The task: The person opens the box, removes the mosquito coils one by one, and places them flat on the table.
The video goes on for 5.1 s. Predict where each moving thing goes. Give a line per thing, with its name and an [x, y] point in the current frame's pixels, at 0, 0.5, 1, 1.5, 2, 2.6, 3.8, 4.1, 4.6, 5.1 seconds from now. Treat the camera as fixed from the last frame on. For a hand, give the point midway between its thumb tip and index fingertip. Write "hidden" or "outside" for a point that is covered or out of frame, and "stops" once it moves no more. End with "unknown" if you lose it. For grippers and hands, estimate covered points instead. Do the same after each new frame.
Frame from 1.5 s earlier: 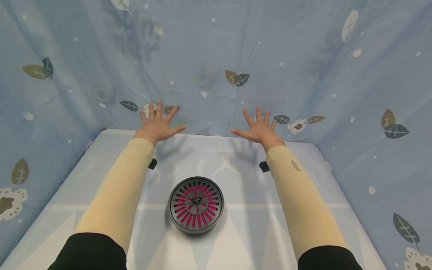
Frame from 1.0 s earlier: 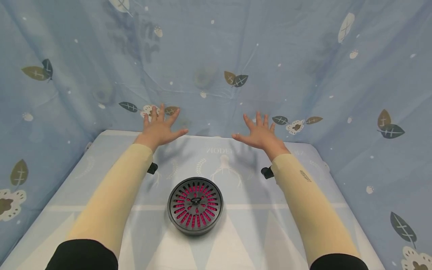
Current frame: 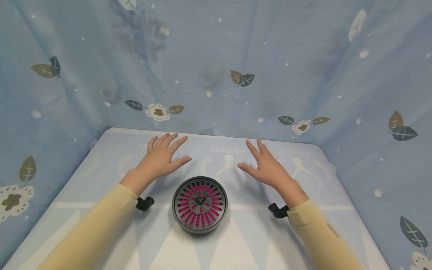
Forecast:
black slotted round lid: [200, 202] [200, 202] [200, 202] [200, 202] [200, 202] [201, 201] [171, 176] [160, 172] [148, 175] [145, 178]
left hand: [185, 148] [184, 162] [189, 176] [197, 186] [201, 198] [200, 196] [167, 172] [156, 169] [144, 171] [141, 173]
right hand: [242, 153] [238, 173] [229, 195] [225, 207] [220, 210] stops

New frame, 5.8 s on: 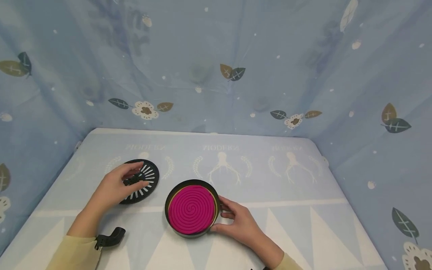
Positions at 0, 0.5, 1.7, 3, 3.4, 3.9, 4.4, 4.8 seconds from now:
left hand: [142, 174] [163, 198] [171, 207] [172, 207] unknown
right hand: [212, 212] [212, 212] [213, 212] [212, 213] [213, 212] [218, 196] [200, 188] [198, 191]

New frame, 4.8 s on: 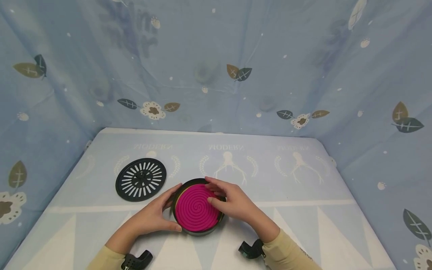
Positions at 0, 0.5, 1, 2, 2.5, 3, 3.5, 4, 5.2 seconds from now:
magenta mosquito coil: [198, 208] [198, 208] [198, 208] [199, 208] [199, 207] [204, 200] [217, 182] [228, 170] [238, 151]
right hand: [204, 189] [206, 188] [207, 187] [210, 196] [211, 197] [218, 190] [230, 177] [241, 167] [249, 150]

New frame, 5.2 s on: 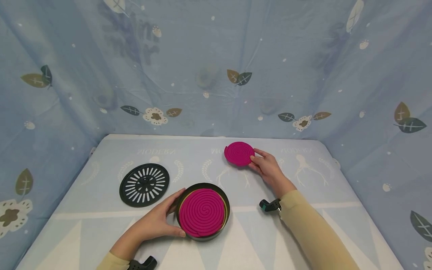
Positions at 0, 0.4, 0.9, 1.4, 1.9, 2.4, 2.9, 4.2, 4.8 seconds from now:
right hand: [251, 153] [249, 152] [248, 150] [249, 154] [251, 154] [251, 154] [243, 159] [220, 178] [212, 187]

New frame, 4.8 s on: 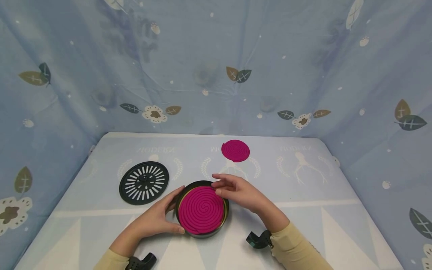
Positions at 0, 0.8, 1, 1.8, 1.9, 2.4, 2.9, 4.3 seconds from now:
magenta mosquito coil: [201, 210] [201, 210] [201, 210] [201, 210] [201, 210] [201, 210] [201, 209] [222, 179]
right hand: [212, 185] [210, 186] [210, 184] [211, 183] [211, 184] [211, 194] [212, 194] [234, 170]

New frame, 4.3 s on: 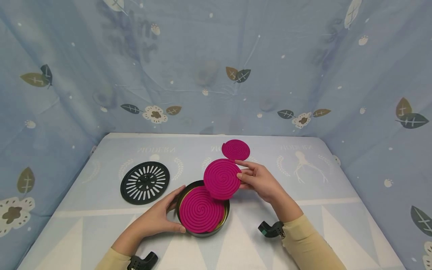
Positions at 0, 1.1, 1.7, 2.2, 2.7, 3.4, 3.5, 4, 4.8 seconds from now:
magenta mosquito coil: [223, 178] [242, 168] [253, 161] [259, 157] [265, 155] [268, 152] stops
right hand: [234, 169] [254, 162] [265, 157] [272, 154] [277, 152] stops

